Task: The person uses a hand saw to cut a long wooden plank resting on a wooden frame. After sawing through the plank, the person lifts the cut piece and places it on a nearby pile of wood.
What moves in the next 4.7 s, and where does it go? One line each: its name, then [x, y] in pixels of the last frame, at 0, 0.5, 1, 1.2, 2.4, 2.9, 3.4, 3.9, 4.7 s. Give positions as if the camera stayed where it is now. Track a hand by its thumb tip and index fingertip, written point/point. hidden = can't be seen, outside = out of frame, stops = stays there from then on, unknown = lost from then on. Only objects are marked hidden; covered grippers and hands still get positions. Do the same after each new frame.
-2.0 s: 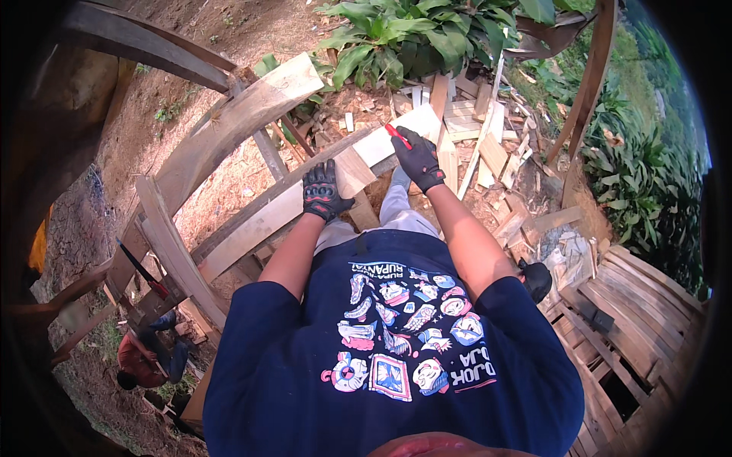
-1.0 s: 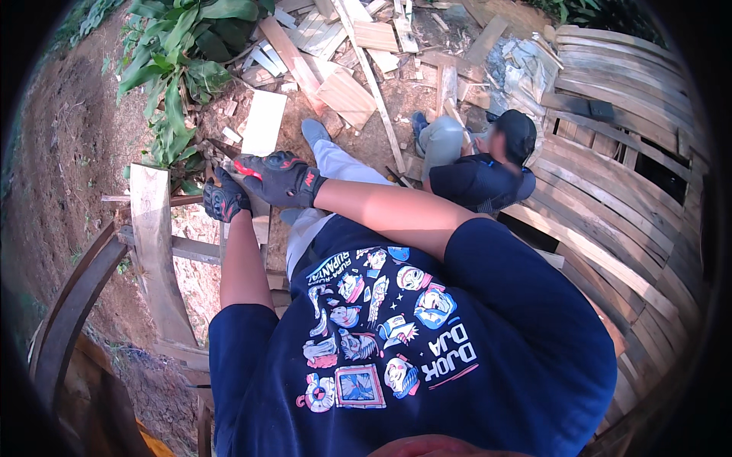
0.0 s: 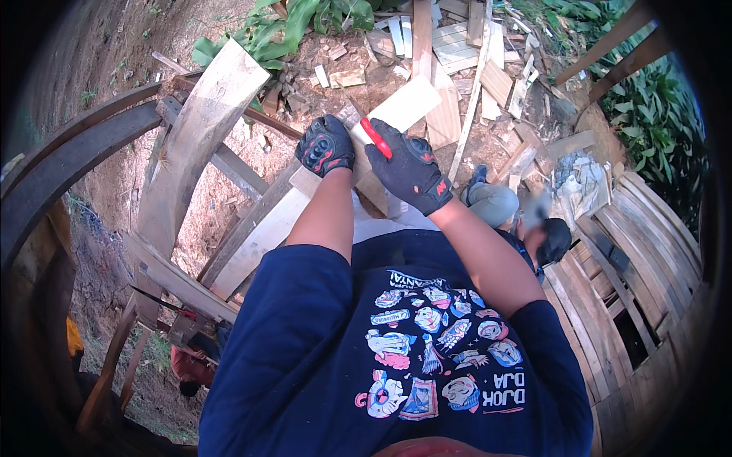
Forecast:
red-handled hand saw: [363, 120] [370, 120] [379, 119] [378, 121] [360, 101] [428, 170] [417, 147] [393, 130] [392, 140]
short rectangular wood piece: [326, 171] [335, 168] [341, 167] [339, 163] [342, 168] [341, 165] [342, 166] stops
left hand: [328, 119]/[325, 128] [334, 116]/[330, 125] [340, 115]/[333, 122] [340, 117]/[335, 125] [341, 117]/[335, 121] [339, 114]/[335, 121] [340, 115]/[336, 122] [343, 117]/[339, 123] [338, 119]/[336, 128]
right hand: [373, 152]/[377, 124] [390, 147]/[392, 123] [398, 146]/[399, 122] [394, 154]/[396, 130] [373, 117]/[379, 102] [458, 215]/[458, 185] [450, 179]/[450, 154] [413, 160]/[417, 138] [410, 175]/[411, 151]

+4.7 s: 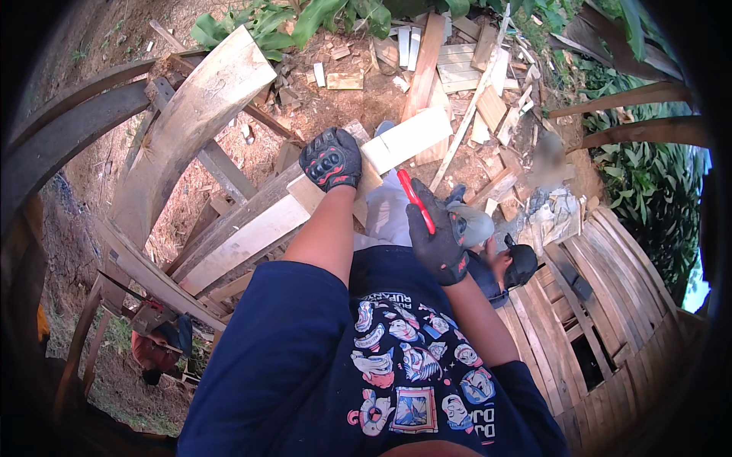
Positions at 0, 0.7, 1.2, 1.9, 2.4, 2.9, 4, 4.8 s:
red-handled hand saw: [399, 171] [406, 176] [400, 171] [407, 177] [395, 163] [392, 151] [375, 134] [373, 132]
short rectangular wood piece: [334, 185] [328, 170] [327, 175] [327, 175] [326, 167] [328, 169] [330, 168] [325, 181]
left hand: [340, 131]/[335, 139] [327, 132]/[319, 139] [328, 132]/[317, 138] [323, 128]/[314, 137] [324, 126]/[315, 138] [324, 130]/[316, 138] [328, 129]/[320, 137] [336, 132]/[329, 138]
right hand: [412, 210]/[416, 186] [405, 221]/[411, 198] [398, 222]/[403, 196] [414, 225]/[417, 201] [376, 213]/[380, 180] [394, 193]/[398, 163] [381, 177]/[382, 147] [373, 145]/[371, 128]

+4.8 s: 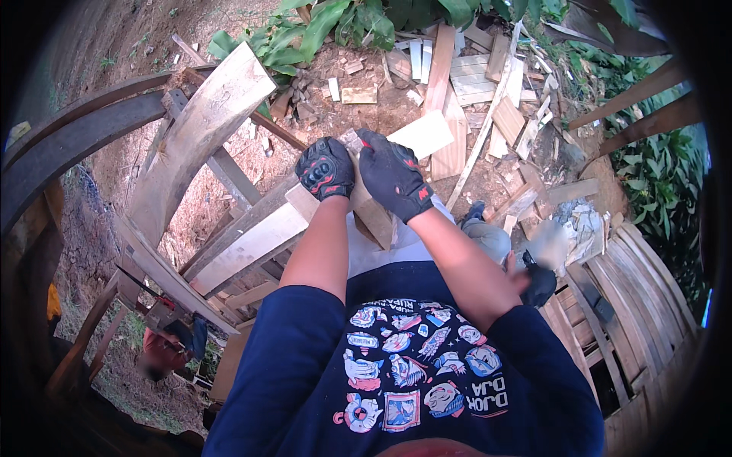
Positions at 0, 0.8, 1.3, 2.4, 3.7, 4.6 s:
red-handled hand saw: [364, 139] [344, 125] [422, 131] [308, 199] [449, 241] [434, 150]
short rectangular wood piece: [326, 191] [335, 196] [340, 178] [334, 180] stops
left hand: [336, 143]/[331, 149] [346, 150]/[341, 144] [355, 137]/[339, 125] [279, 271]/[278, 268] [331, 239]/[323, 222] [349, 233]/[315, 191]
right hand: [363, 151]/[363, 135] [347, 132]/[345, 115] [485, 158]/[469, 118] [335, 201]/[329, 167] [469, 226]/[465, 227] [438, 118]/[442, 127]

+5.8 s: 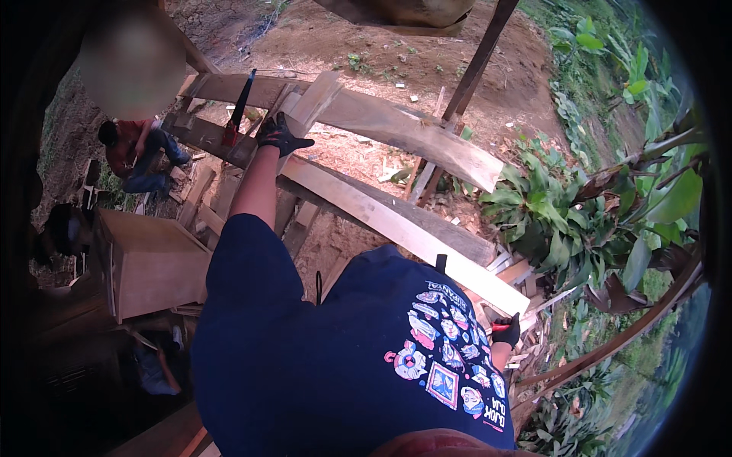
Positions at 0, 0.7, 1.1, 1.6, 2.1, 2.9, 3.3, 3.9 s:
red-handled hand saw: [494, 321] [512, 318] [515, 315] [539, 297] [517, 286] [517, 297] [527, 291] [540, 287]
long pale wooden plank: [412, 236] [436, 238] [440, 236] [430, 233] [437, 232] [443, 228] stops
left hand: [314, 144]/[284, 111] [442, 262]/[457, 226] [445, 250]/[462, 232] [451, 250]/[466, 233] [459, 250]/[473, 232] [461, 246]/[475, 230] [466, 238]/[479, 225] [469, 239]/[484, 222]
right hand: [519, 313]/[511, 320] [531, 306]/[525, 311] [527, 318]/[530, 320] [529, 325]/[540, 318] [506, 312]/[519, 303] [502, 329]/[516, 319] [512, 324]/[522, 314] [534, 320]/[543, 311]

